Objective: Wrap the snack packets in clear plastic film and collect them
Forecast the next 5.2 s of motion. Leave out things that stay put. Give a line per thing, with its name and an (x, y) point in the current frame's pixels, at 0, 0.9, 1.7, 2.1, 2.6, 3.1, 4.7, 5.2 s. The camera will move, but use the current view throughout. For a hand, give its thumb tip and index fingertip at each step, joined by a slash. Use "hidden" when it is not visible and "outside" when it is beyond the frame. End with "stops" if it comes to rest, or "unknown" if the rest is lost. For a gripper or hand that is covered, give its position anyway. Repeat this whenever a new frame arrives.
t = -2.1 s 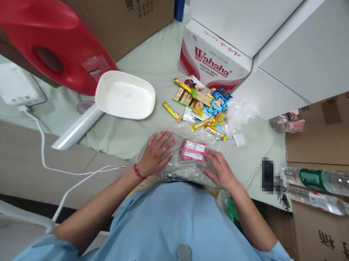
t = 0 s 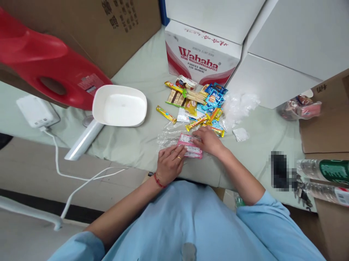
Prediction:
pink snack packet: (190, 146) (191, 149) (186, 148) (186, 149) (189, 148) (181, 146) hidden (298, 102)
clear plastic film sheet: (184, 143) (182, 144) (184, 148) (186, 149) (196, 148) (181, 146) hidden (298, 102)
left hand: (182, 157)/(189, 148) (185, 150)/(188, 147) (147, 133)/(151, 131) (166, 150)/(164, 149) (186, 161)/(190, 149) (185, 160)/(191, 153) (179, 150)/(178, 143) (173, 156)/(177, 151)
right hand: (193, 139)/(193, 136) (189, 128)/(188, 130) (186, 160)/(177, 156) (186, 159)/(177, 156) (207, 153)/(205, 145) (191, 144)/(190, 146) unknown

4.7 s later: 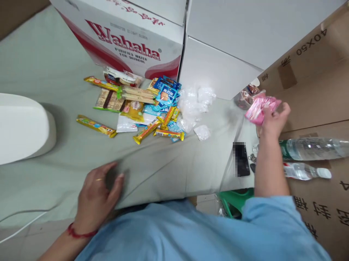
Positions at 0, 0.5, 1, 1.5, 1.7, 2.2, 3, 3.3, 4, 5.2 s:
clear plastic film sheet: (202, 133) (202, 133) (202, 133) (171, 155) (161, 164) (157, 168) (171, 166) (160, 170) (153, 160) (160, 159)
left hand: (125, 174)/(122, 164) (121, 181)/(125, 173) (124, 183)/(126, 174) (154, 174)/(153, 166) (159, 172)/(160, 171) (138, 169)/(136, 170) (147, 170)/(150, 166) (154, 171)/(153, 176) (133, 168)/(137, 172) (132, 161)/(132, 164)

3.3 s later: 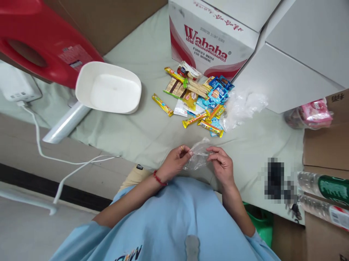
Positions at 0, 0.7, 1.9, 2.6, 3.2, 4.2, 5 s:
clear plastic film sheet: (198, 154) (196, 143) (202, 145) (212, 152) (202, 147) (190, 149) (183, 151)
left hand: (196, 152)/(191, 156) (184, 143)/(182, 147) (185, 138)/(181, 140) (182, 143)/(180, 145) (194, 150)/(187, 148) (174, 130)/(176, 137) (168, 125)/(168, 133)
right hand: (213, 159)/(207, 163) (203, 153)/(205, 148) (222, 143)/(223, 142) (205, 149)/(203, 151) (210, 145)/(200, 144) (205, 158)/(207, 157) (211, 153)/(204, 152)

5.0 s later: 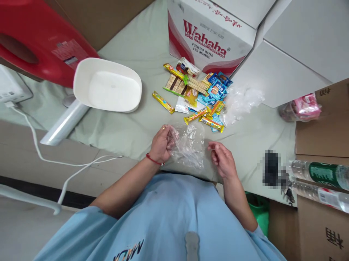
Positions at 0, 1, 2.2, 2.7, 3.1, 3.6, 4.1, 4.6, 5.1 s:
small yellow snack packet: (191, 96) (191, 96) (191, 96) (191, 96) (191, 96) (191, 96) (197, 89) (204, 91) (184, 138)
left hand: (172, 122)/(171, 130) (156, 122)/(159, 131) (167, 134)/(172, 130) (155, 129)/(147, 113) (144, 144)/(140, 132) (171, 153)/(174, 138) (169, 150)/(174, 139) (170, 151)/(173, 136) (168, 147)/(174, 135)
right hand: (215, 147)/(208, 147) (210, 146)/(211, 147) (218, 128)/(219, 123) (198, 168)/(193, 158) (204, 165)/(198, 156) (214, 161)/(208, 156) (207, 103)/(201, 100) (208, 96)/(210, 90) (189, 139)/(190, 129)

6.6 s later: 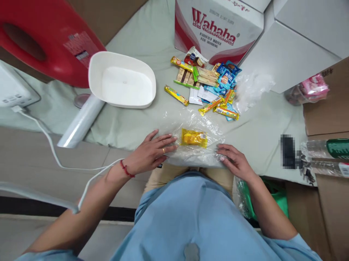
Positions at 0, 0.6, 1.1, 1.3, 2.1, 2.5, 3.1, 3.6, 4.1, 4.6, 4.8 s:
clear plastic film sheet: (194, 141) (194, 144) (197, 132) (194, 129) (187, 133) (185, 132) (189, 134) (187, 133) (199, 133) (182, 126) (178, 126)
small yellow snack packet: (194, 138) (194, 138) (194, 138) (194, 138) (184, 133) (188, 134) (188, 134) (188, 133) (190, 129) (182, 126) (178, 126)
left hand: (165, 155)/(180, 148) (167, 149)/(175, 143) (170, 124)/(170, 127) (168, 123)/(164, 118) (166, 123)/(166, 119) (156, 128)/(155, 115) (160, 129)/(166, 127) (166, 133)/(161, 134) (189, 143)/(196, 131) (185, 142)/(192, 132) (167, 140)/(175, 128)
right hand: (221, 161)/(215, 152) (225, 152)/(219, 155) (222, 140)/(226, 150) (222, 127)/(224, 127) (193, 143)/(187, 147) (199, 146)/(187, 150) (198, 146)/(190, 153) (197, 146)/(191, 154) (215, 135)/(210, 131) (189, 125)/(187, 126) (177, 134)/(181, 126)

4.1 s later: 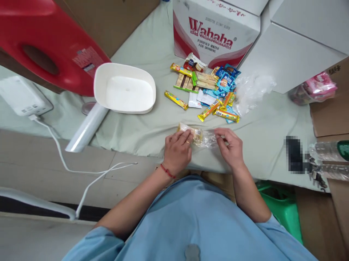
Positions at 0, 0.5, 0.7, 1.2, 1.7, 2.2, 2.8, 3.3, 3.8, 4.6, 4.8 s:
clear plastic film sheet: (196, 136) (180, 130) (176, 130) (193, 123) (187, 129) (187, 130) (251, 121) (277, 105) stops
small yellow snack packet: (189, 133) (180, 129) (177, 130) (194, 123) (187, 129) (187, 130) (251, 122) (277, 105) stops
white plastic bowl: (125, 88) (125, 88) (125, 88) (136, 97) (193, 141) (193, 138) (253, 131) (278, 109) stops
clear plastic film sheet: hidden hidden hidden hidden hidden hidden hidden hidden (244, 113) (209, 137) (209, 138)
yellow snack stick: (227, 115) (227, 115) (227, 115) (227, 115) (227, 115) (227, 115) (227, 115) (227, 115) (225, 121) (230, 126) (230, 126)
left hand: (188, 146)/(195, 135) (184, 146)/(192, 135) (166, 144)/(174, 132) (153, 123)/(156, 122) (193, 164)/(199, 161) (185, 148)/(190, 144) (177, 146)/(180, 139) (180, 146)/(183, 141) (179, 147)/(181, 145) (206, 150)/(200, 151) (209, 151)/(206, 153)
right hand: (214, 138)/(209, 134) (188, 129)/(185, 130) (176, 138)/(180, 130) (198, 127)/(197, 118) (195, 124)/(191, 120) (205, 124)/(206, 116) (265, 142)/(263, 141) unknown

